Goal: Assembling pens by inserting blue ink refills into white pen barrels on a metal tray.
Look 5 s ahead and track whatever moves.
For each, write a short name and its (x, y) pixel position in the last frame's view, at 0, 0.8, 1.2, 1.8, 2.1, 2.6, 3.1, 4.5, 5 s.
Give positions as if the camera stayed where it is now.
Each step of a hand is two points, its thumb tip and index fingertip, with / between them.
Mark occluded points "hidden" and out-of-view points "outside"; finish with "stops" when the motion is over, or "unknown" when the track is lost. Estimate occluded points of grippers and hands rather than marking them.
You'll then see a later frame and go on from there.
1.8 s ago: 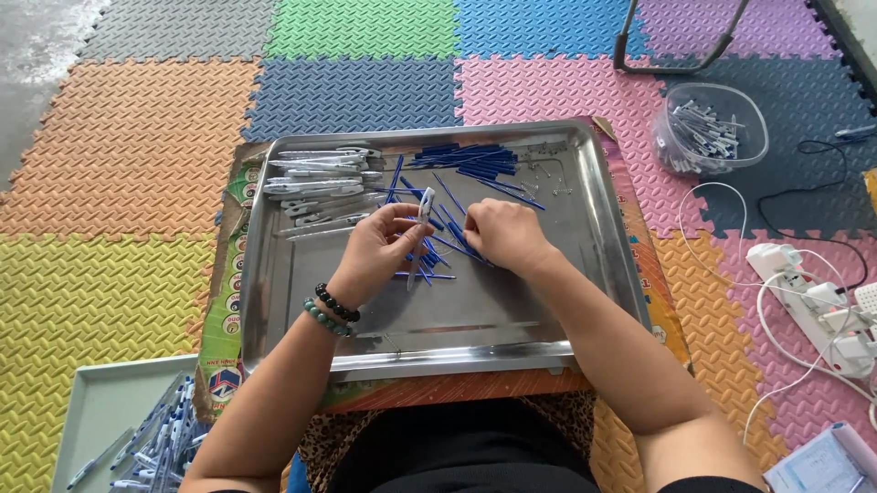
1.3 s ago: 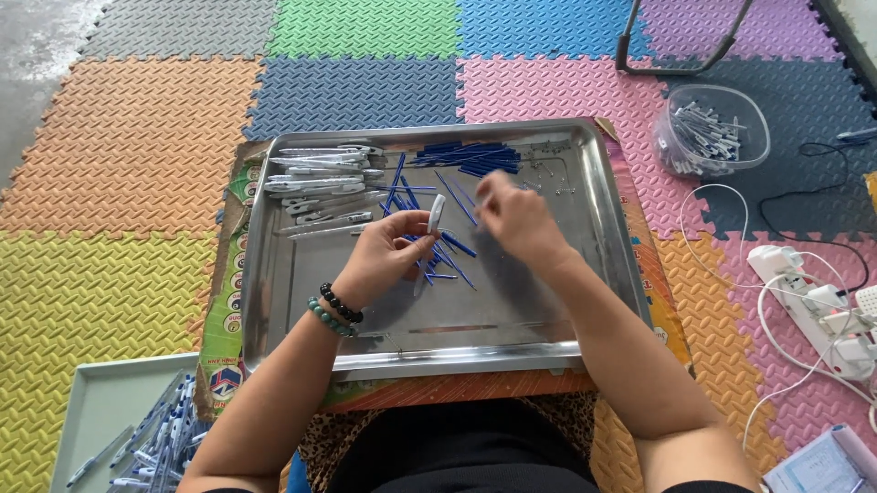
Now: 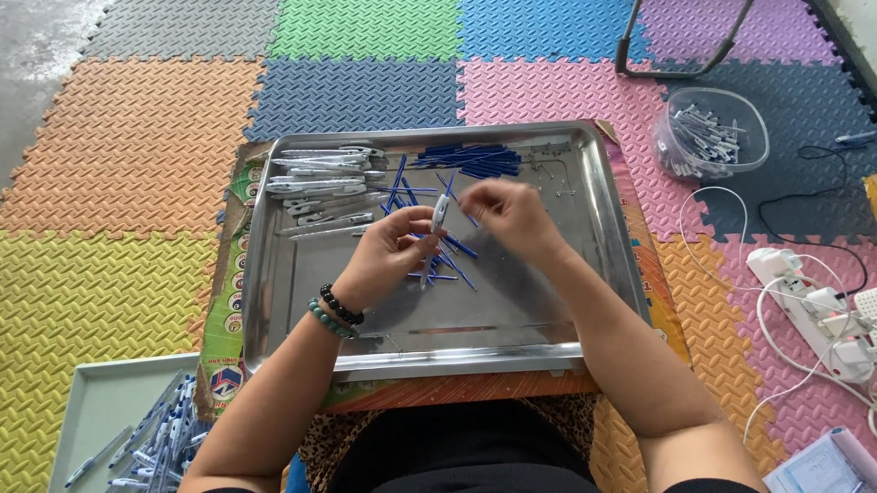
white pen barrel: (433, 236) (440, 245) (442, 247) (444, 250) (444, 248) (446, 249) (448, 251) hidden hidden
short dark blue pen tube: (460, 246) (476, 182) (471, 191) (465, 194) (462, 203) hidden hidden hidden hidden
left hand: (438, 239)/(440, 213) (443, 248)/(446, 225) (445, 252)/(449, 226) (447, 256)/(450, 229) (446, 253)/(450, 229) (445, 257)/(451, 234) (447, 261)/(454, 236) (99, 352)/(73, 343) (342, 233)/(344, 223)
right hand: (465, 206)/(460, 201) (477, 185)/(485, 153) (470, 190)/(479, 168) (465, 197)/(464, 179) (467, 194)/(462, 195) (468, 202)/(462, 203) (470, 207)/(467, 207) (421, 271)/(409, 267) (442, 228)/(435, 222)

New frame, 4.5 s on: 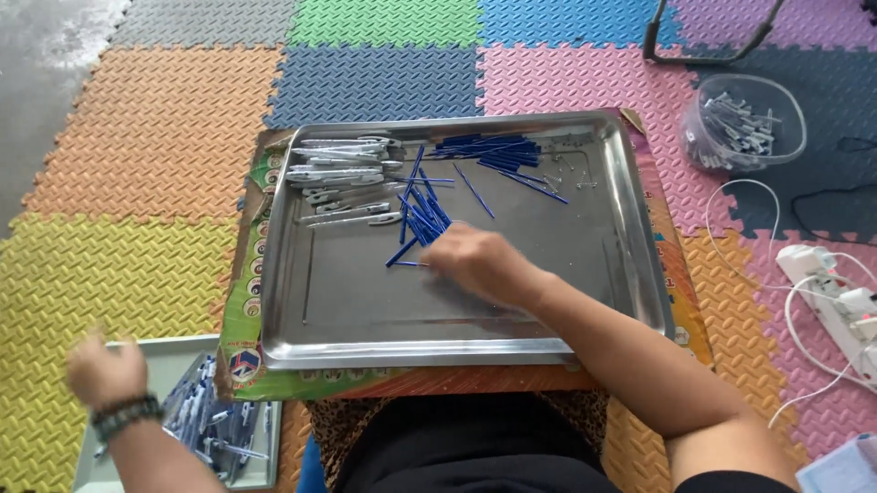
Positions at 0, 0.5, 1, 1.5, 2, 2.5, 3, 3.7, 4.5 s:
white pen barrel: (356, 220) (364, 224) (362, 223) (372, 217) (472, 230) (465, 235) (447, 227) (439, 232) (442, 233)
blue ink refill: (474, 192) (474, 192) (474, 192) (474, 192) (474, 192) (474, 192) (465, 189) (489, 173) (470, 167)
left hand: (126, 339)/(102, 330) (358, 227)/(360, 218) (350, 229)/(358, 227) (372, 227)/(377, 220) (473, 241)/(476, 216) (469, 247)/(474, 215) (447, 233)/(448, 203) (441, 231)/(438, 200) (452, 241)/(456, 205)
right hand: (435, 267)/(423, 262) (456, 223)/(449, 217) (471, 204)/(467, 199) (477, 193)/(472, 187) (487, 184)/(488, 173) (479, 190)/(480, 184) (483, 211)/(485, 205) (523, 157)/(519, 159) (495, 133)/(494, 133)

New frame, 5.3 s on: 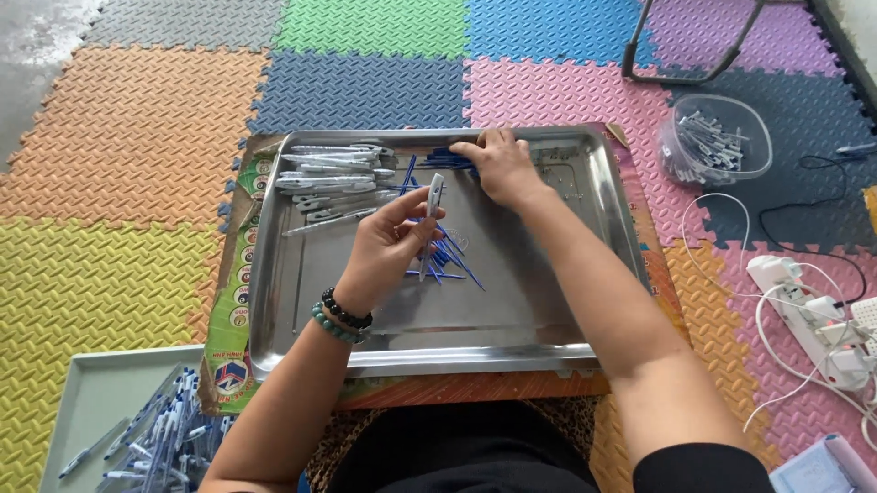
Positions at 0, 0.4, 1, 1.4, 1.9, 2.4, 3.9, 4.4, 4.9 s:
white pen barrel: (429, 219) (428, 219) (435, 233) (437, 236) (450, 246) (453, 247) (455, 235) stops
short dark blue pen tube: hidden hidden hidden (477, 185) (495, 193) (484, 196) hidden hidden hidden
bunch of dark blue pen tubes: (466, 157) (479, 226) stops
left hand: (429, 223)/(429, 187) (429, 220)/(427, 187) (439, 233)/(440, 203) (444, 239)/(445, 212) (453, 253)/(459, 220) (454, 253)/(461, 218) (447, 251)/(454, 232) (451, 255)/(458, 237) (455, 259)/(461, 240)
right hand: (478, 157)/(456, 149) (485, 204)/(457, 195) (489, 225)/(493, 222) (483, 187)/(477, 181) (491, 196)/(496, 166) (492, 185)/(496, 173) (489, 186)/(484, 187) (488, 193)/(485, 197) (487, 195)/(487, 198)

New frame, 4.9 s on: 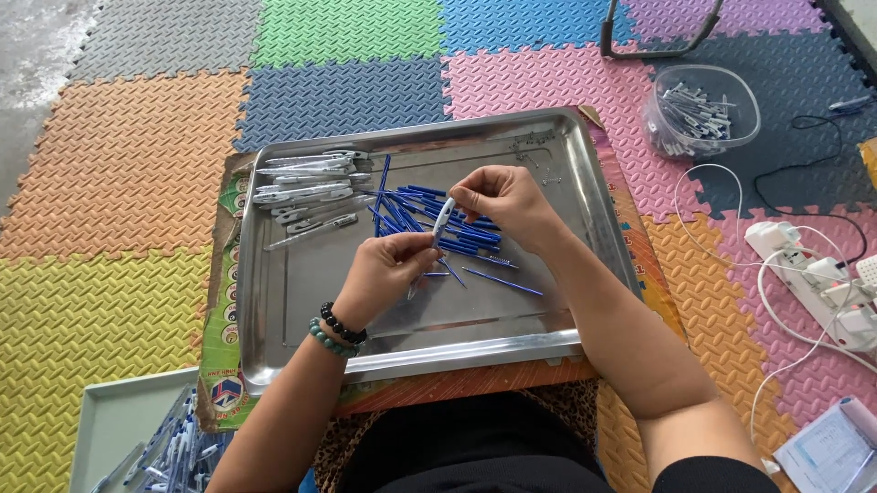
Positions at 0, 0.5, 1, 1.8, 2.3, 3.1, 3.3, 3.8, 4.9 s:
white pen barrel: (434, 240) (119, 257) hidden hidden hidden hidden hidden hidden hidden
white pen barrel: (314, 231) (314, 231) (314, 231) (342, 222) (437, 237) (411, 226) (413, 227) (417, 235) (414, 236)
blue ink refill: (503, 281) (503, 281) (503, 281) (503, 281) (503, 281) (489, 282) (461, 230) (465, 203) hidden
left hand: (432, 259)/(437, 240) (139, 286)/(121, 266) (108, 408)/(97, 398) (352, 230)/(361, 207) (446, 242)/(440, 212) (422, 229)/(415, 203) (420, 233)/(415, 206) (424, 239)/(426, 213) (422, 237)/(421, 207)
right hand: (455, 192)/(456, 196) (501, 252)/(504, 247) (498, 244)/(499, 241) (480, 189)/(478, 177) (460, 185)/(462, 180) (483, 283)/(484, 279) (468, 237)/(471, 228) (461, 199)/(464, 194) (469, 203)/(470, 198)

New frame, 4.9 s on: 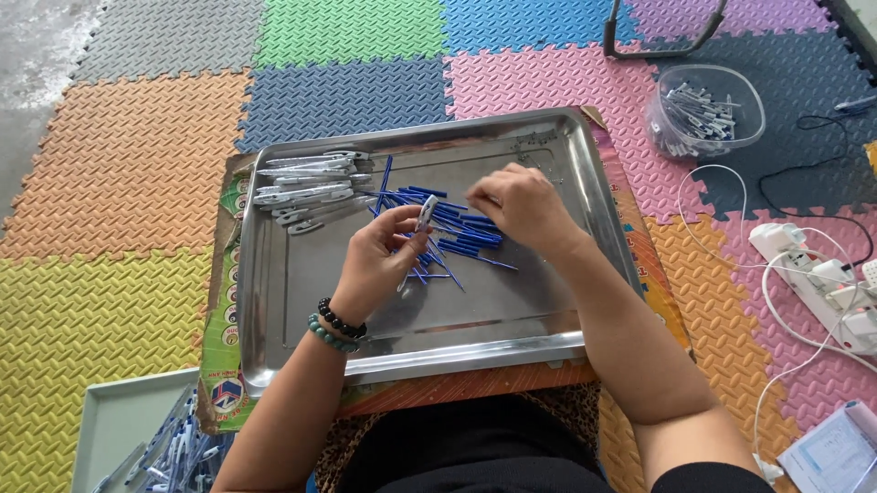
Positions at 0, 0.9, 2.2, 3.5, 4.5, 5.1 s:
white pen barrel: (417, 237) (420, 237) (431, 239) (293, 226) hidden hidden
left hand: (424, 238)/(424, 208) (425, 241)/(423, 209) (434, 251)/(435, 224) (303, 219)/(300, 187) (111, 277)/(93, 256) (309, 200)/(318, 191)
right hand: (472, 204)/(472, 199) (465, 194)/(461, 190) (465, 185)/(457, 186) (515, 177)/(513, 172) (515, 204)/(518, 201) (519, 206)/(511, 193)

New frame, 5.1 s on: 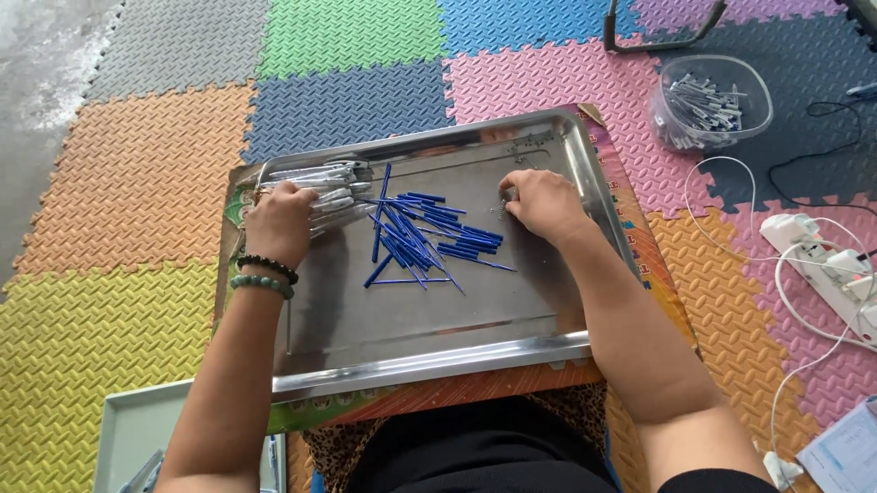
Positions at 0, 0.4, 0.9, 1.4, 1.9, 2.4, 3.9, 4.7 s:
white pen barrel: (312, 208) (415, 213) (408, 221) (404, 217) (434, 226) (398, 208) (423, 254) (415, 247)
blue ink refill: hidden hidden hidden hidden hidden (452, 218) (463, 189) hidden
left hand: (307, 209)/(316, 201) (420, 215)/(419, 195) (398, 209)/(376, 182) (388, 208)/(390, 192) (433, 246)/(434, 236) (412, 232)/(402, 198) (421, 257)/(432, 226) (414, 249)/(409, 189)
right hand: (515, 208)/(506, 195) (504, 210)/(496, 196) (452, 202)/(451, 190) (432, 228)/(431, 224) (449, 196)/(444, 191) (459, 219)/(462, 218) (456, 198)/(449, 198) (490, 239)/(488, 234)

